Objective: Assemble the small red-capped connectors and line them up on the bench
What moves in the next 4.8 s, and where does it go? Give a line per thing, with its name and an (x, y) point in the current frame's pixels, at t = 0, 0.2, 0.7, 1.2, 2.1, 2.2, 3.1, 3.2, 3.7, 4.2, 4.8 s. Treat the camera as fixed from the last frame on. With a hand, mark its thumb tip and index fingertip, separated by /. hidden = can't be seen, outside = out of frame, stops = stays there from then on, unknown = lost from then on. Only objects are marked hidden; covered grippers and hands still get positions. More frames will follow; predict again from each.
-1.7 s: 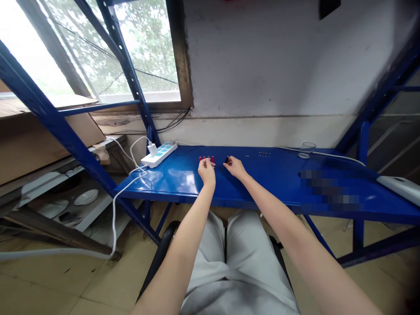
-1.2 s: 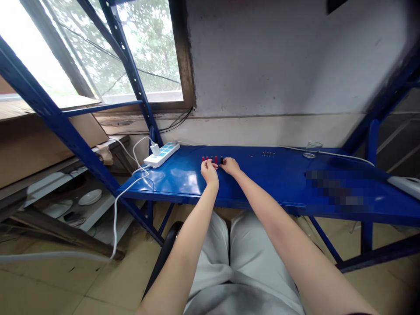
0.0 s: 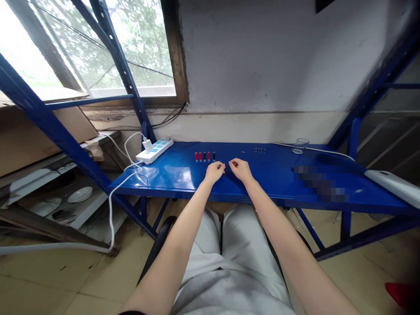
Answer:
small black-capped connector: (214, 155) (214, 155) (214, 155) (214, 155) (214, 156) (213, 156) (222, 160) (224, 160) (225, 157) (227, 160) (227, 161)
left hand: (223, 166)/(225, 170) (223, 166)/(226, 170) (224, 166)/(225, 170) (224, 165)/(225, 170) (204, 157)/(208, 160) (204, 157)/(208, 159) (217, 158)/(218, 158) (219, 158)/(219, 159) (222, 159)/(220, 159) (226, 161)/(224, 160) (224, 158)/(223, 163)
right hand: (231, 163)/(229, 166) (231, 163)/(229, 165) (231, 163)/(229, 166) (230, 163)/(229, 166) (213, 161)/(216, 161) (213, 161)/(215, 161) (225, 160)/(224, 161) (227, 161)/(226, 161) (233, 157)/(229, 154) (232, 156)/(232, 164) (232, 156)/(231, 164)

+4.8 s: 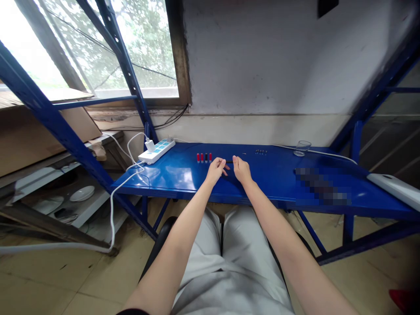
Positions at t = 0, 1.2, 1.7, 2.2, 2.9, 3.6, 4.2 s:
small black-capped connector: (229, 162) (229, 161) (228, 161) (224, 158) (226, 162) (232, 157) (240, 153)
left hand: (226, 160)/(225, 164) (226, 160)/(225, 163) (224, 158)/(223, 166) (222, 158)/(221, 161) (225, 160)/(225, 161) (218, 157)/(221, 159) (223, 160)/(225, 165)
right hand: (234, 157)/(233, 166) (235, 157)/(234, 165) (235, 157)/(234, 166) (237, 155)/(235, 161) (224, 165)/(226, 166) (229, 159)/(231, 160) (239, 157)/(240, 157)

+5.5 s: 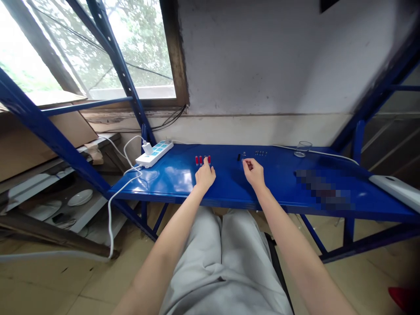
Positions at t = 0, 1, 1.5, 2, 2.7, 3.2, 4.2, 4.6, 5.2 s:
small red-capped connector: (209, 159) (212, 157) (231, 154) (229, 153) (222, 153) (225, 161) (244, 161) (241, 161) (239, 160)
left hand: (213, 167)/(207, 157) (214, 160)/(214, 159) (227, 153)/(229, 152) (225, 150)/(225, 153) (219, 147)/(217, 152) (227, 154)/(224, 158) (220, 164)/(221, 170) stops
right hand: (245, 161)/(243, 161) (241, 165)/(240, 167) (240, 150)/(233, 160) (236, 147)/(233, 157) (230, 158)/(231, 158) (226, 160)/(226, 162) (242, 165)/(243, 166) (239, 162)/(241, 162) (245, 163)/(245, 163)

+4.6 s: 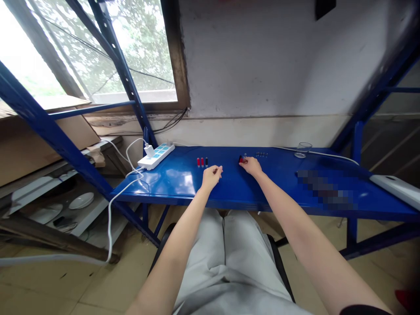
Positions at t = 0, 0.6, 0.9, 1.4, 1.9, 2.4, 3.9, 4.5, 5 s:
small black-capped connector: (207, 161) (207, 161) (207, 161) (207, 161) (209, 160) (211, 159) (227, 165) stops
left hand: (222, 167)/(222, 174) (221, 167)/(221, 173) (220, 166)/(221, 173) (209, 169)/(205, 160) (209, 166)/(204, 155) (214, 163)/(215, 160) (224, 165)/(224, 166) stops
right hand: (240, 164)/(242, 164) (246, 164)/(246, 164) (243, 164)/(245, 165) (246, 165)/(248, 166) (235, 159)/(232, 159) (234, 163)/(232, 162) (233, 163)/(234, 170) (233, 163)/(233, 169) (232, 163)/(231, 167)

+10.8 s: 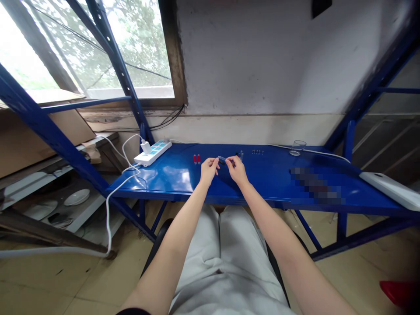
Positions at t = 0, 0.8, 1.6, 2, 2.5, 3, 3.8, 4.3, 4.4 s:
small black-capped connector: (221, 160) (221, 167) (240, 162) (241, 160) (240, 160) (238, 161) (238, 161) hidden hidden
left hand: (217, 158)/(217, 162) (220, 162)/(220, 165) (218, 163)/(220, 167) (219, 163)/(220, 167) (219, 163)/(221, 167) (219, 163)/(221, 168) (206, 164)/(207, 162) (200, 165)/(197, 154) (201, 164)/(197, 153)
right hand: (228, 160)/(226, 162) (220, 169)/(222, 172) (238, 165)/(241, 167) (237, 164)/(239, 165) (236, 163)/(238, 165) (242, 164)/(243, 165) (242, 164)/(245, 165) (228, 157)/(226, 157) (227, 159)/(226, 159)

